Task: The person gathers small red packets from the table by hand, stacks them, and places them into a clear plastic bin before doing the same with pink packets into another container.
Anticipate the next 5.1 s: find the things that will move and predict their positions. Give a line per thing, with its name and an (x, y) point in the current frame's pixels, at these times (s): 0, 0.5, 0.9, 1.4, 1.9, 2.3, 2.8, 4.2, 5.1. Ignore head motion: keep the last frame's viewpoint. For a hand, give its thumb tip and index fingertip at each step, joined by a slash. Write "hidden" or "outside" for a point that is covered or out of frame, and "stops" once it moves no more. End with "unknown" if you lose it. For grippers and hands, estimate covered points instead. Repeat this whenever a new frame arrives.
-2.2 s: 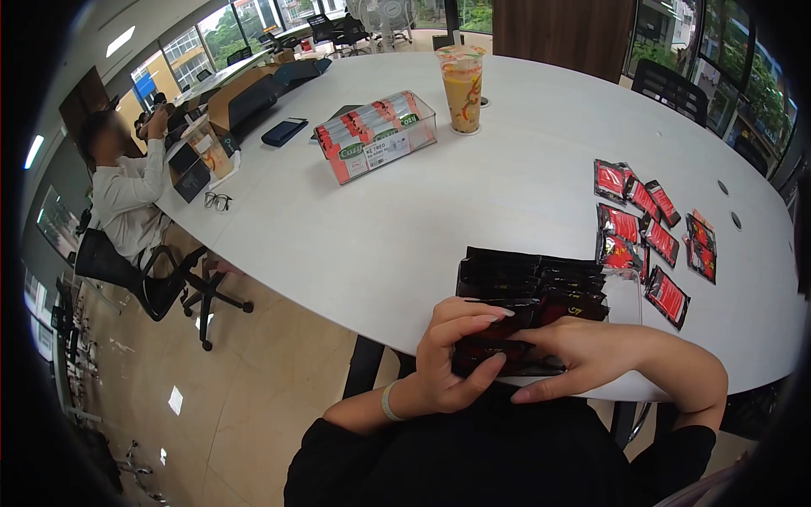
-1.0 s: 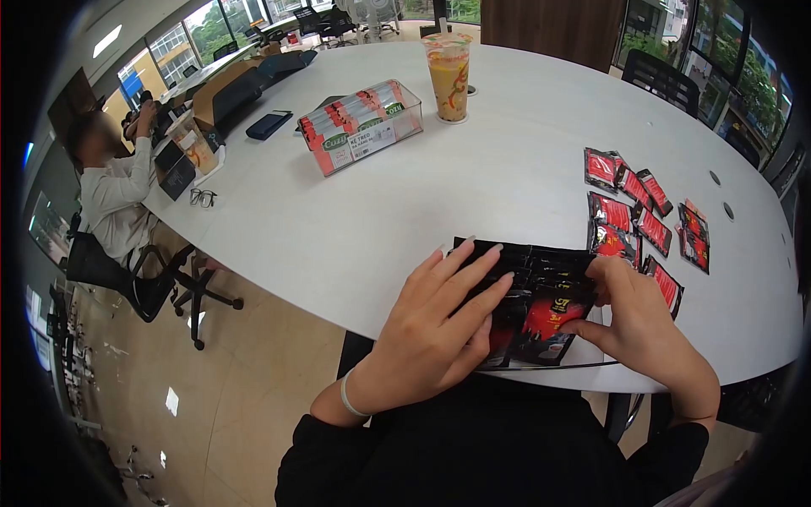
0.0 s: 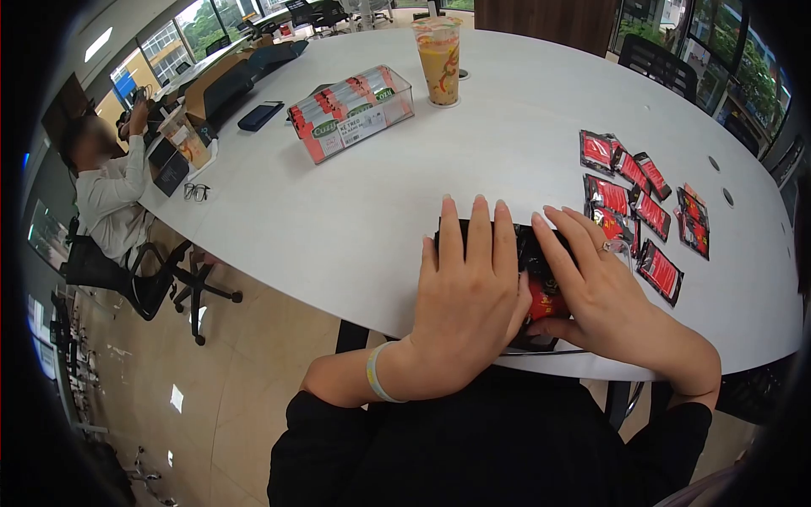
left hand: (516, 280)/(500, 214) (508, 275)/(486, 211) (539, 307)/(486, 201) (509, 374)/(517, 237) (515, 360)/(529, 242) (515, 344)/(520, 230) (487, 331)/(517, 254) (521, 121)/(530, 131) (535, 165)/(539, 164)
right hand: (544, 331)/(541, 226) (540, 327)/(533, 221) (540, 325)/(533, 225) (543, 341)/(544, 228) (546, 324)/(528, 230) (554, 315)/(518, 224) (538, 326)/(530, 218) (619, 187)/(621, 162) (599, 208)/(609, 189)

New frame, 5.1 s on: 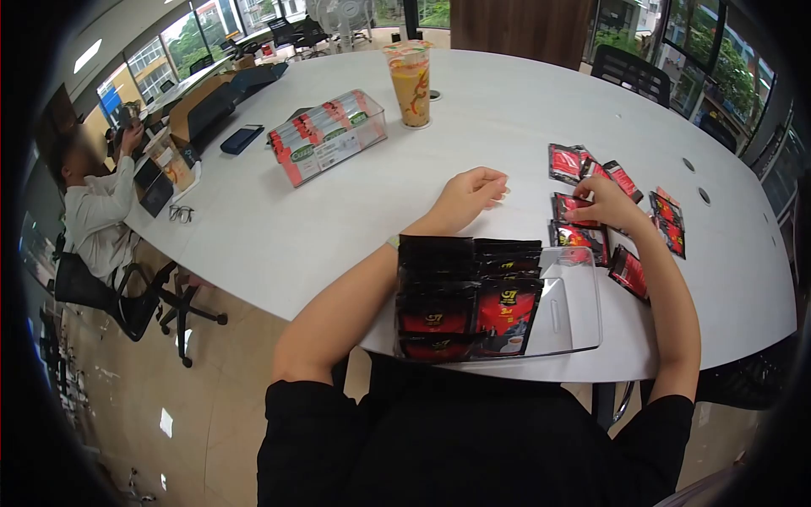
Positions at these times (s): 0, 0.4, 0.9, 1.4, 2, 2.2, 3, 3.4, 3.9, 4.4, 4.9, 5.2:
red and black coffee packet: (574, 209) (549, 194) (519, 192) (483, 165) (469, 161) (445, 153) hidden hidden hidden hidden hidden hidden
red and black coffee packet: (579, 242) (579, 242) (579, 242) (564, 235) (505, 182) (480, 160) (481, 183) (489, 198) (482, 189) (476, 182) (477, 183) (496, 193)
red and black coffee packet: (565, 164) (565, 164) (565, 164) (565, 164) (564, 163) (564, 162) (506, 156) (533, 190) (500, 183) (553, 286) (505, 315) (510, 319)
left hand: (502, 181)/(507, 180) (494, 162)/(503, 186) (510, 190)/(503, 203) (483, 177)/(483, 165) (492, 177)/(498, 173) (464, 153)/(474, 160) (470, 163)/(490, 164) (494, 169)/(522, 189) (508, 184)/(510, 179) (480, 153)/(497, 171) (477, 154)/(495, 167) (499, 168)/(508, 184)
right hand: (569, 218)/(578, 199) (545, 204)/(570, 191) (539, 211)/(544, 194) (573, 250)/(581, 227) (537, 158)/(545, 167) (560, 172)/(573, 166) (525, 163)/(526, 162) (538, 166)/(531, 139) (515, 179)/(514, 151) (576, 286)/(574, 260) (521, 328)/(564, 298) (540, 245)/(564, 196)

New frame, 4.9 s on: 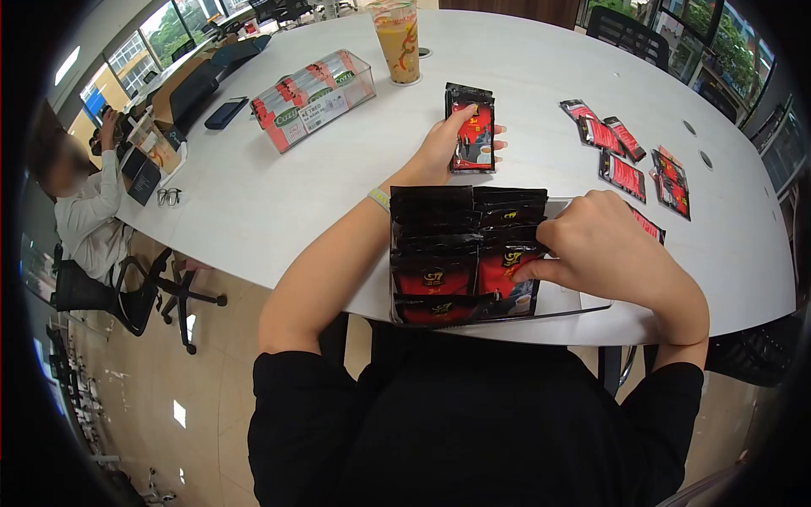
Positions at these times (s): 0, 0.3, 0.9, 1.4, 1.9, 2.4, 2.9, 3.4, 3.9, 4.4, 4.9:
red and black coffee packet: hidden hidden (493, 132) (491, 135) (517, 137) (530, 302) (506, 306) (506, 308) (514, 306) (514, 306) hidden
red and black coffee packet: (473, 134) (493, 143) (599, 98) (516, 285) (506, 276) (506, 276) (506, 276) (506, 276) (506, 276) (506, 276) hidden
red and black coffee packet: (625, 138) (625, 138) (625, 138) (625, 138) (625, 138) (625, 138) (625, 138) (625, 138) (626, 135) (603, 127) (520, 296)
left hand: (471, 104)/(491, 118) (495, 117)/(506, 134) (492, 108)/(508, 138) (486, 117)/(509, 138) (519, 168)/(522, 159) (518, 171)/(525, 157) (519, 168)/(525, 155) (518, 167)/(524, 157) (515, 157)/(520, 156) stops
right hand: (528, 287)/(573, 254) (546, 192)/(569, 142) (633, 92)/(624, 72) (540, 279)/(565, 244) (544, 137)/(547, 128) (573, 302)/(572, 290) (543, 302)/(551, 289) (546, 301)/(557, 277) (580, 141)/(589, 129) (640, 113)/(618, 57) (544, 291)/(528, 278)

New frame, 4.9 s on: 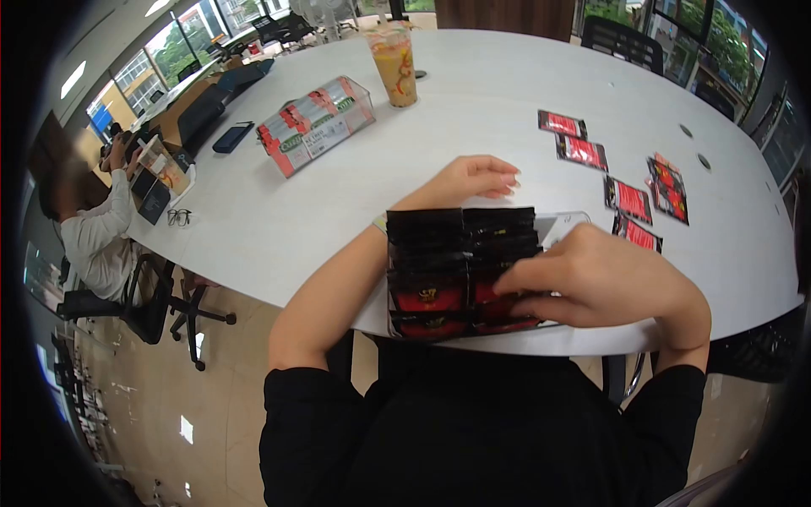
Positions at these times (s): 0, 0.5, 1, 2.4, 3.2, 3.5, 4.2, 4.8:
right hand: (530, 304)/(515, 291) (519, 372)/(504, 310) (527, 344)/(492, 313) (502, 350)/(487, 254) (463, 382)/(415, 234) (458, 387)/(403, 243) (463, 389)/(387, 290) (444, 356)/(404, 229)

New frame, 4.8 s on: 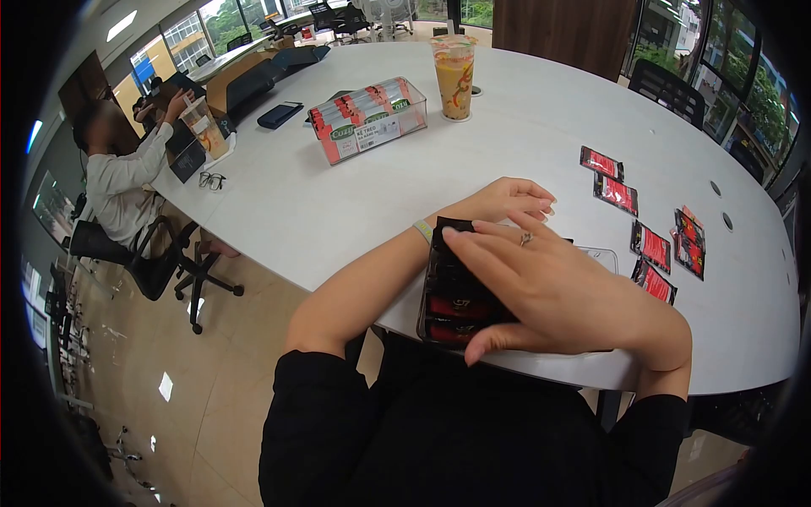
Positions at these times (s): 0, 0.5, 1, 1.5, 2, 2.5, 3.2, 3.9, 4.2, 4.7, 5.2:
red and black coffee packet: (602, 164) (602, 164) (602, 164) (602, 164) (598, 160) (538, 177) (614, 167) (592, 266) (595, 266) (597, 273) (597, 273)
red and black coffee packet: (616, 194) (616, 194) (616, 194) (616, 194) (616, 194) (616, 194) (616, 194) (602, 198) (599, 200) (594, 201) (655, 240)
left hand: (547, 205)/(549, 204) (550, 204)/(551, 205) (544, 205)/(550, 203) (544, 203)/(550, 204) (546, 204)/(551, 205) (539, 197)/(538, 169) (532, 179)/(535, 180) (529, 184)/(531, 185) (528, 183)/(533, 183) (523, 181)/(526, 174) (525, 185)/(528, 180)
right hand: (473, 361)/(459, 237) (462, 357)/(464, 243) (476, 364)/(454, 297) (500, 385)/(449, 311) (598, 155)/(606, 136) (555, 183)/(543, 169) (643, 156)/(642, 149) (603, 248)/(610, 237) (602, 237)/(618, 213) (607, 228)/(604, 205) (669, 244)/(671, 222)

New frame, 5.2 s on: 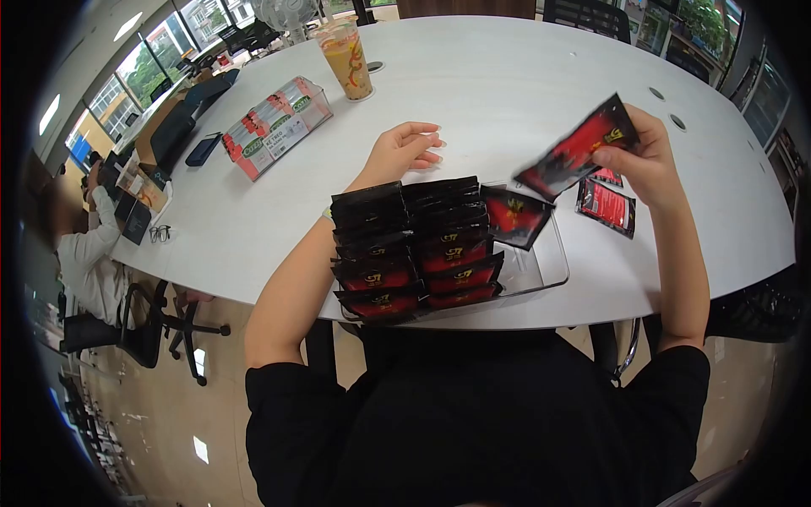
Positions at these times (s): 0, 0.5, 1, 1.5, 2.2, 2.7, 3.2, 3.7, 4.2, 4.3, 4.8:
red and black coffee packet: (577, 150) (533, 214) (541, 227) (532, 217) (506, 203) (496, 199) (504, 196) (504, 196) hidden hidden hidden
red and black coffee packet: (606, 175) (606, 175) (606, 175) (606, 175) (606, 175) (606, 175) (606, 175) (564, 126) (516, 182) (506, 192) (511, 206)
left hand: (430, 139)/(437, 133) (434, 137)/(441, 135) (440, 139)/(447, 139) (441, 140)/(448, 140) stops
right hand: (596, 150)/(592, 126) (552, 210)/(559, 182) (562, 227)/(580, 209) (536, 223)/(540, 175) (517, 188)/(502, 178) (510, 219)/(480, 133) (540, 167)/(562, 84) (572, 149)/(566, 129) (529, 194)/(507, 153) (522, 199)/(487, 148) (572, 187)/(568, 126)

